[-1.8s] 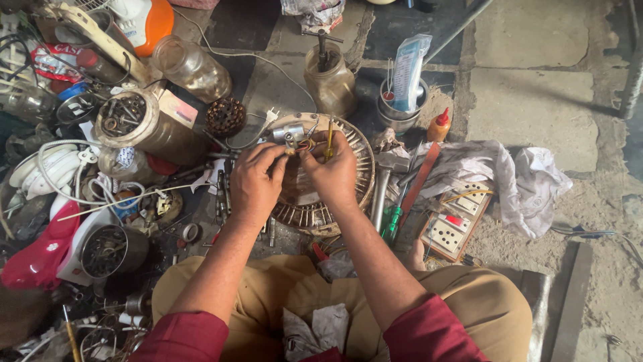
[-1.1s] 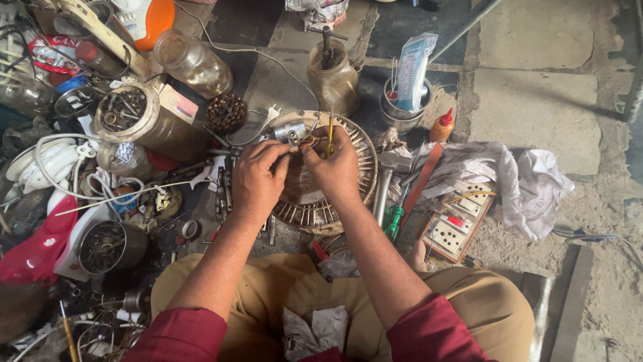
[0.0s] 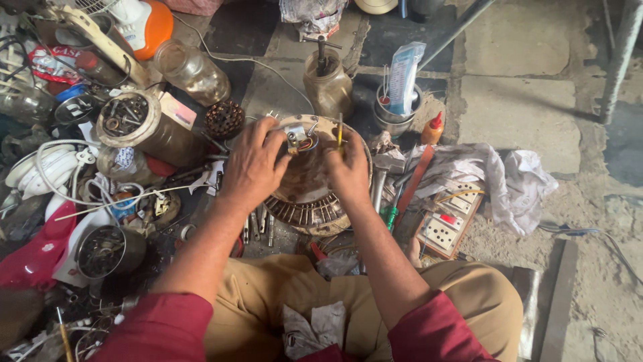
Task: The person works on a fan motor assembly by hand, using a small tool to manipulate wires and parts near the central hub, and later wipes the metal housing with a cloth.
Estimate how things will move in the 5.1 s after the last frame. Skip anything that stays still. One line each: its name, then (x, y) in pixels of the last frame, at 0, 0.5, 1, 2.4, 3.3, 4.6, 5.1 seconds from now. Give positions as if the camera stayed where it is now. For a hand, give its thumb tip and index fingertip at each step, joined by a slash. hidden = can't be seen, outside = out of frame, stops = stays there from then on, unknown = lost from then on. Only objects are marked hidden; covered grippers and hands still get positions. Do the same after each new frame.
small yellow screwdriver: (340, 136) (339, 175) (327, 181) (324, 179) (324, 169) (327, 171) (332, 180)
left hand: (287, 158)/(282, 136) (297, 166)/(322, 143) (306, 164)/(320, 139) stops
right hand: (328, 148)/(335, 134) (336, 182)/(335, 163) (324, 188)/(326, 168) (322, 187)/(325, 169) (324, 175)/(327, 170) (331, 176)/(333, 170) (330, 184)/(333, 170)

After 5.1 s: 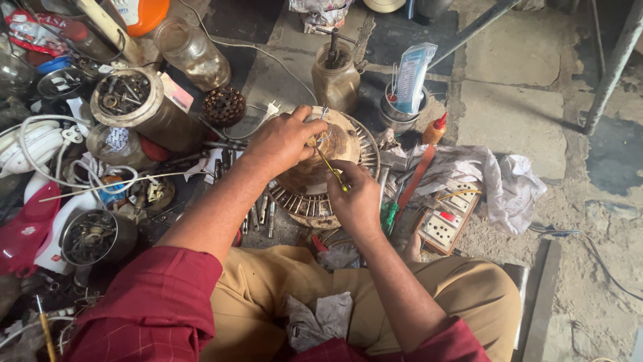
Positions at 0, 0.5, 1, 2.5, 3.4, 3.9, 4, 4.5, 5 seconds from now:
small yellow screwdriver: (333, 171) (325, 164) (324, 161) (342, 135) (344, 121) (351, 141) (353, 144) (349, 143) (341, 146)
left hand: (310, 154)/(323, 128) (310, 155)/(323, 127) (309, 154)/(323, 129) (300, 146)/(322, 102) (315, 148)/(307, 104) (315, 145)/(307, 107) (316, 145)/(306, 108) (313, 165)/(303, 150) (313, 159)/(311, 159)
right hand: (330, 175)/(334, 162) (329, 174)/(331, 165) (329, 170)/(331, 163) (326, 143)/(325, 143) (336, 132)/(340, 123) (332, 152)/(340, 148) (330, 156)/(336, 155) (334, 151)/(334, 153) (331, 158)/(324, 153)

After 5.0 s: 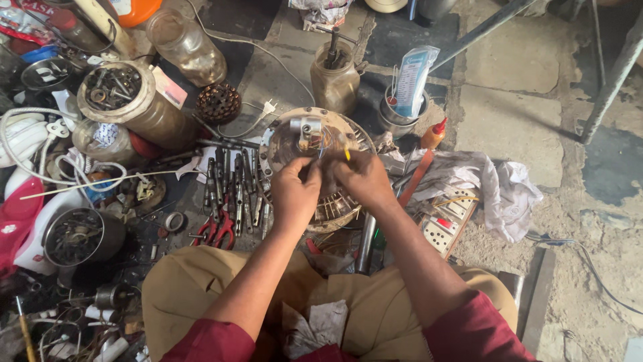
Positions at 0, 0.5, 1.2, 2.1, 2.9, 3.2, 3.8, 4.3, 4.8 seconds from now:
small yellow screwdriver: (347, 151) (347, 141) (344, 138) (348, 133) (350, 132) (348, 132) (341, 130) stops
left hand: (318, 164)/(316, 163) (318, 172)/(314, 165) (317, 169)/(311, 167) (298, 155)/(298, 135) (303, 148)/(305, 117) stops
right hand: (337, 163)/(329, 157) (325, 152)/(327, 158) (324, 153)/(325, 154) (326, 149)/(328, 143) (321, 142)/(327, 138) (320, 142)/(325, 133) (317, 141)/(321, 130) (317, 139)/(326, 124) (316, 141)/(324, 130)

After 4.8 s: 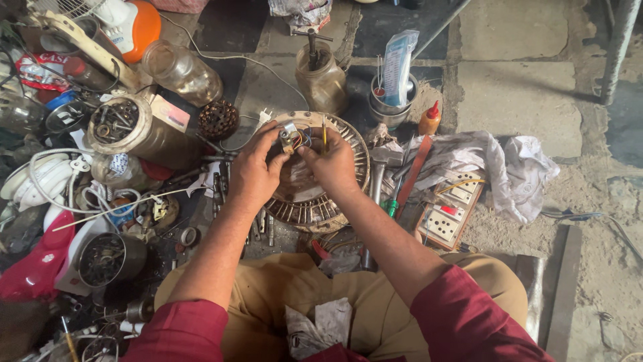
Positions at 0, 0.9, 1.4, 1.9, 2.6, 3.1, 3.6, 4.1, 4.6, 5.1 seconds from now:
small yellow screwdriver: (325, 135) (323, 140) (337, 137) (324, 178) (324, 179) (324, 179) (322, 173) (318, 170) stops
left hand: (287, 157)/(281, 128) (289, 158)/(280, 120) (289, 163)/(313, 134) (298, 163)/(308, 133) (298, 163)/(308, 135) (298, 163)/(310, 135) stops
right hand: (301, 149)/(308, 136) (304, 158)/(306, 126) (325, 156)/(333, 132) (322, 185)/(324, 170) (322, 188)/(316, 168) (323, 186)/(316, 167) (315, 178)/(320, 161) (318, 177)/(324, 169) stops

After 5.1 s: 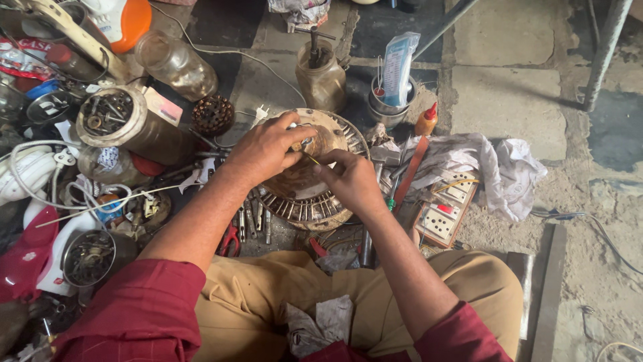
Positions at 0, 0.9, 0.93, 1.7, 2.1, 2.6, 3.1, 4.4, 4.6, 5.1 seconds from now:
small yellow screwdriver: (314, 161) (315, 161) (315, 162) (321, 164) (297, 146) hidden hidden (358, 341) (329, 342) hidden
round fan motor assembly: (309, 165) (310, 167) (309, 168) (304, 169) (280, 179) (267, 178) (287, 176) (292, 178) stops
left hand: (298, 159)/(316, 131) (295, 161)/(316, 134) (296, 161)/(315, 134) (298, 162)/(316, 131) (264, 178)/(244, 157) (261, 157)/(263, 147) (272, 154)/(273, 144) (394, 299)/(390, 290) (397, 299)/(395, 291) (319, 250)/(323, 250)
right hand: (318, 169)/(324, 162) (320, 170)/(322, 160) (320, 168)/(320, 162) (323, 171)/(322, 159) (305, 171)/(258, 135) (285, 162)/(285, 124) (305, 147)/(329, 124) (360, 330)/(353, 314) (335, 335)/(325, 317) (427, 222)/(427, 210)

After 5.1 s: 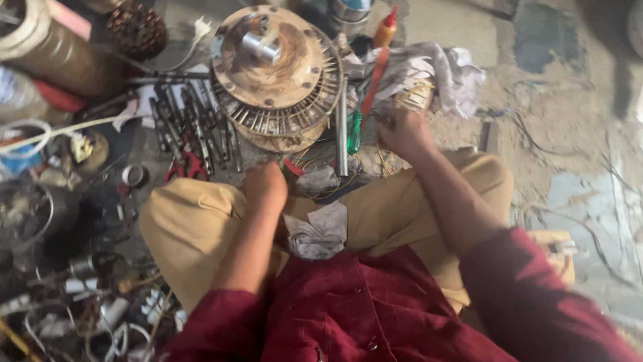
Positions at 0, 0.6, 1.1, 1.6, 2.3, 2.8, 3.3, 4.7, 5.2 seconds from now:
thin yellow wire bundle: hidden hidden (303, 158) (267, 199) (252, 190) (225, 213) (248, 187) (255, 192) (230, 175)
metal scissors: hidden hidden hidden hidden hidden (370, 169) (277, 166) hidden hidden
left hand: (276, 171)/(277, 172) (302, 161)/(296, 158) (292, 169)/(284, 159) (245, 198)/(252, 202) (222, 214)/(218, 186) (191, 230)/(190, 216) (236, 193)/(235, 197) (204, 167)/(222, 167) (182, 147)/(196, 131)
right hand: (383, 127)/(380, 118) (352, 173)/(353, 170) (340, 179)/(329, 167) (333, 166)/(330, 156) (328, 161)/(331, 168) (369, 178)/(364, 174) (268, 189)/(277, 176) (301, 204)/(293, 174) (435, 113)/(446, 110)

